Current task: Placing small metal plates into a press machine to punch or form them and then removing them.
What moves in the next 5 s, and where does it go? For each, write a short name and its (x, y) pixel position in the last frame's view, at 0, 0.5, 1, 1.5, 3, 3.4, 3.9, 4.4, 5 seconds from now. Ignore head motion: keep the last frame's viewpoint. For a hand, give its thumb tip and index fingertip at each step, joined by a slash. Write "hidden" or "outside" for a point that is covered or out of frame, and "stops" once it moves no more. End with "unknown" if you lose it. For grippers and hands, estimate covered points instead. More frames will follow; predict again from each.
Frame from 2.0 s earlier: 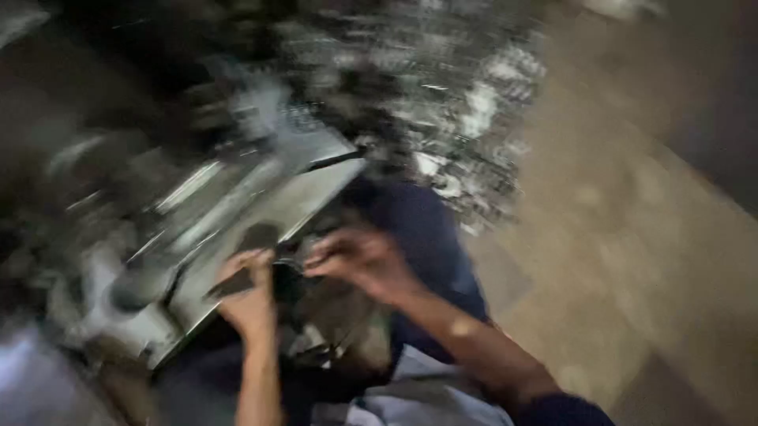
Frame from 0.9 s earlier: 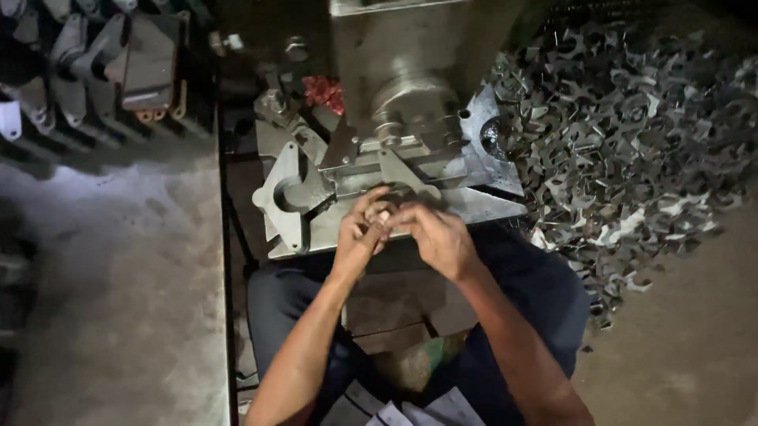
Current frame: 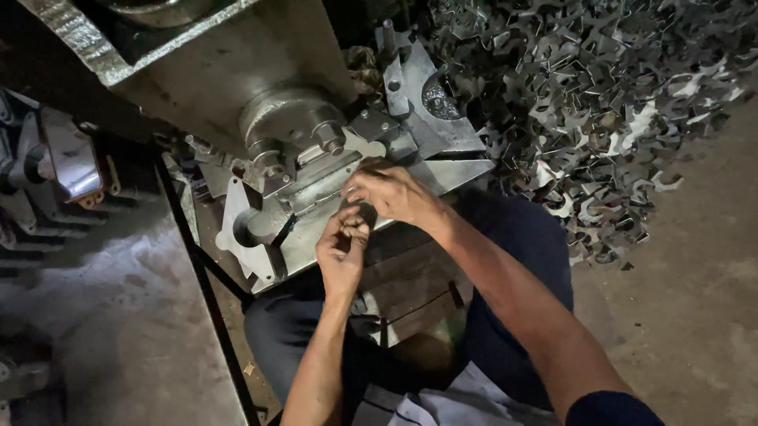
notched metal plate: (355, 154) (355, 165) (338, 160) hidden hidden hidden hidden hidden hidden
notched metal plate: (231, 232) (231, 232) (223, 229) (315, 222) (344, 196) (345, 228) (340, 165) (356, 166) (362, 165)
notched metal plate: hidden hidden hidden (230, 254) (230, 254) (230, 254) (230, 254) (241, 230) (257, 249)
left hand: (367, 228)/(359, 210) (241, 233)/(236, 223) (212, 243)/(209, 254) (305, 220)/(308, 234) (333, 219)/(320, 202) (310, 215)/(313, 212) (283, 224)/(284, 217) (234, 233)/(224, 249) (246, 250)/(249, 260)
right hand: (365, 190)/(351, 188) (353, 194)/(344, 183) (358, 169)/(361, 162) (362, 216)/(351, 239) (371, 194)/(359, 206) (380, 217)/(362, 213) (365, 189)/(352, 190) (365, 190)/(351, 181) (382, 182)/(378, 170)

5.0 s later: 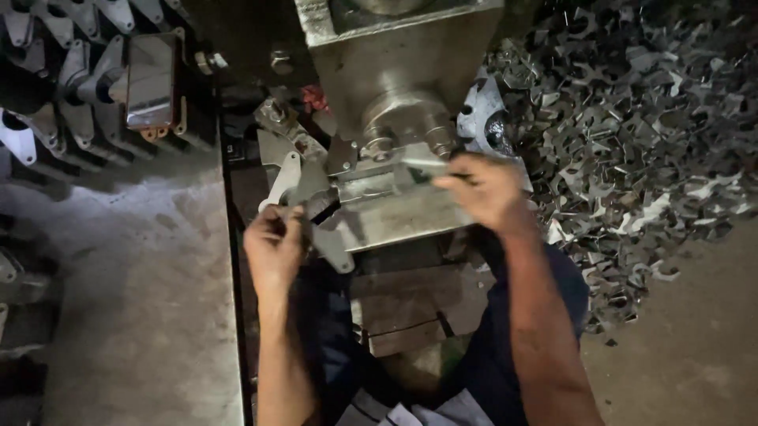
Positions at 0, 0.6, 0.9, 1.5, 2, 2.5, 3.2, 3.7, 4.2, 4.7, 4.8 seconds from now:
notched metal plate: (306, 211) (369, 211) (365, 207) (357, 197) (386, 191) (401, 185) (432, 163) (457, 144) (642, 69) hidden hidden
notched metal plate: (283, 180) (283, 180) (283, 180) (283, 180) (283, 180) (283, 180) (283, 180) (293, 184) (294, 193) (353, 199) (355, 197)
left hand: (297, 208)/(294, 219) (359, 195)/(358, 217) (352, 192)/(355, 213) (341, 209)/(341, 211) (369, 205)/(363, 184) (378, 199)/(381, 200) (297, 187)/(284, 171) (286, 188)/(271, 203) (284, 197)/(276, 214) (344, 200)/(347, 216) (345, 200)/(352, 216)
right hand: (445, 185)/(445, 173) (418, 225)/(417, 215) (389, 220)/(381, 231) (383, 210)/(377, 226) (425, 190)/(405, 198) (407, 219)/(397, 218) (430, 192)/(415, 186) (444, 168)/(454, 145) (622, 141)/(608, 129) (384, 218)/(375, 234) (384, 211)/(381, 228)

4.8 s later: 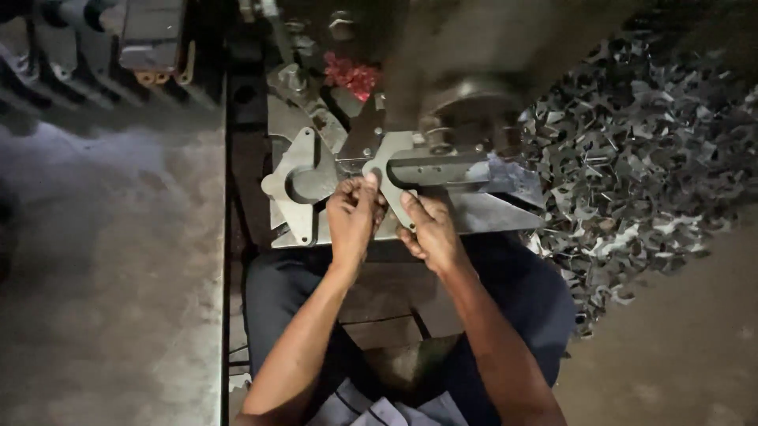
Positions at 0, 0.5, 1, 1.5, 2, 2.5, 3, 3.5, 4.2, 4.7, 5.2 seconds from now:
notched metal plate: (383, 176) (378, 172) (396, 167) (407, 194) (470, 156) (477, 148) (476, 135) hidden hidden hidden hidden
notched metal plate: (281, 186) (281, 186) (281, 186) (281, 186) (281, 186) (281, 186) (308, 141) (378, 186) (378, 170) (405, 169) (393, 172)
left hand: (372, 178)/(375, 195) (360, 187)/(357, 185) (378, 199)/(375, 178) (375, 178)/(370, 181) (391, 179)/(394, 170) (300, 145)/(280, 129) (296, 151)/(279, 161) (371, 183)/(357, 199) (372, 167)/(370, 184) (386, 184)/(389, 161) (392, 192)/(395, 185)
right hand: (408, 196)/(400, 213) (402, 188)/(392, 210) (461, 175)/(410, 202) (459, 192)/(432, 178) (459, 188)/(447, 174) (461, 177)/(455, 164) (482, 159)/(481, 146) (543, 151)/(509, 162) (400, 193)/(391, 213) (453, 168)/(427, 178) (417, 218)/(407, 217)

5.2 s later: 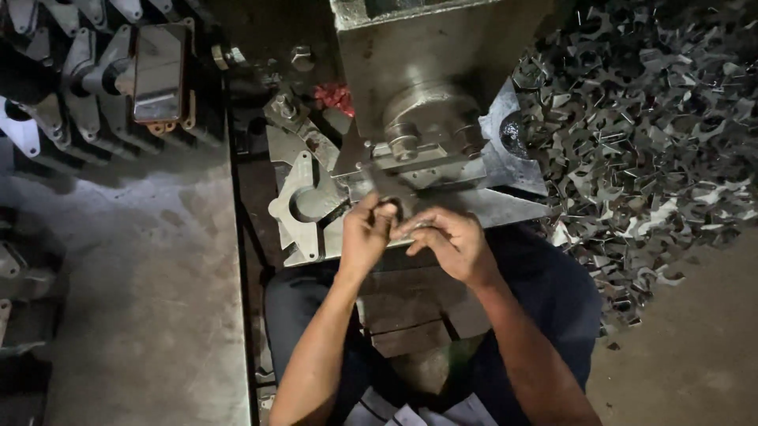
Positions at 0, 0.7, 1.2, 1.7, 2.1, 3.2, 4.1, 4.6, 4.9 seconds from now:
notched metal plate: (391, 189) (447, 162) (464, 156) (596, 145) hidden hidden hidden hidden hidden
notched metal plate: (287, 208) (287, 208) (307, 182) (294, 196) (371, 205) (385, 182) (450, 158) stops
left hand: (395, 207)/(397, 200) (336, 190)/(330, 184) (301, 182)/(288, 200) (289, 197)/(269, 202) (355, 203)/(349, 214) (365, 204)/(360, 202) (388, 195)/(388, 181) (310, 179)/(294, 171) (304, 187)/(289, 207)
right hand: (419, 230)/(408, 230) (447, 196)/(427, 189) (463, 166)/(482, 143) (595, 147)/(574, 149) (415, 223)/(395, 239) (414, 183)/(391, 212) (445, 200)/(430, 193) (446, 190)/(435, 185) (442, 187)/(443, 172)

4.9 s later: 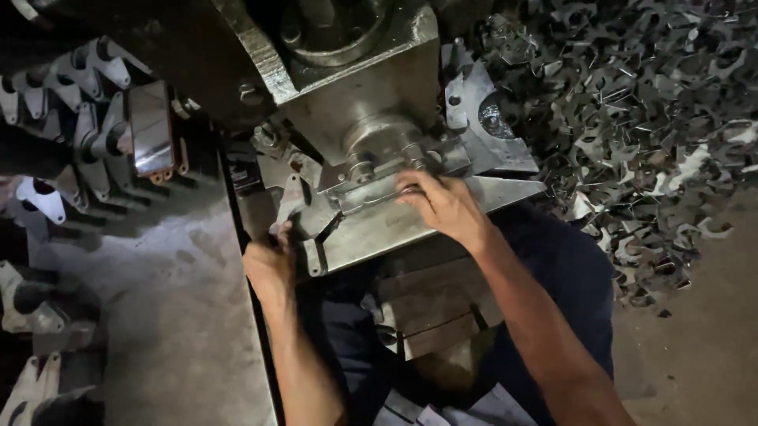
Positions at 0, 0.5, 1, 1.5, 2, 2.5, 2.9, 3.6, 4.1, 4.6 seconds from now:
notched metal plate: (290, 220) (284, 232) (356, 210) (353, 205) (356, 204) (360, 206) (385, 197) (424, 172) (428, 167) (415, 166)
notched metal plate: hidden hidden (282, 237) (282, 237) (282, 237) (282, 237) (282, 237) (282, 237) (296, 209) (284, 224)
left hand: (285, 223)/(276, 245) (274, 234)/(271, 244) (344, 193)/(346, 209) (341, 200)/(350, 216) (339, 218)/(339, 218) (345, 222)/(342, 222) (367, 214)/(365, 191) (356, 220)/(359, 211) (288, 223)/(271, 226) (281, 226)/(269, 243)
right hand: (406, 196)/(403, 182) (428, 178)/(423, 168) (415, 211)/(404, 226) (385, 221)/(384, 229) (386, 217)/(386, 225) (385, 211)/(383, 221) (422, 191)/(409, 192) (423, 201)/(409, 197) (423, 197)/(410, 195) (426, 173)/(431, 162)

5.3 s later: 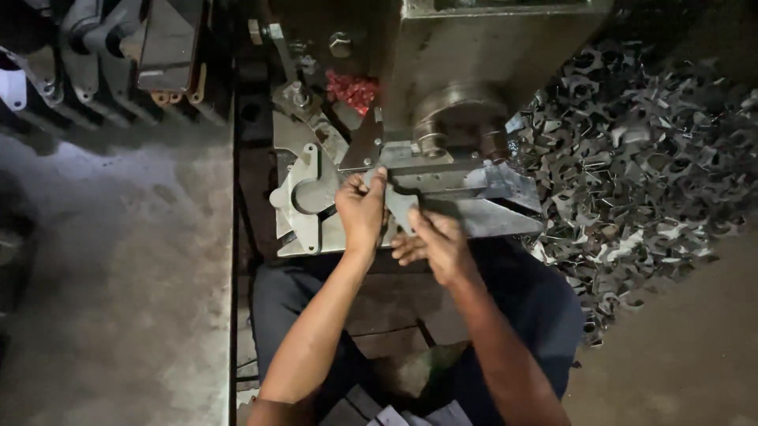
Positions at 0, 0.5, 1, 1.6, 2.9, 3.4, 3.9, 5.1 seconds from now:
notched metal plate: (388, 189) (378, 181) (392, 178) (397, 174) (450, 154) (454, 145) hidden hidden
notched metal plate: (288, 198) (288, 198) (288, 198) (288, 198) (309, 157) (319, 171) (387, 175) (422, 170)
left hand: (381, 172)/(377, 190) (361, 189)/(357, 202) (386, 202)/(378, 181) (394, 185)/(401, 178) (307, 162)/(281, 179) (307, 166)/(304, 184) (378, 164)/(375, 185) (403, 183)/(402, 155)
right hand: (418, 213)/(399, 221) (400, 202)/(391, 215) (452, 182)/(408, 204) (436, 208)/(424, 208) (459, 186)/(440, 174) (475, 160)/(478, 152) (467, 187)/(453, 190) (450, 180)/(430, 184)

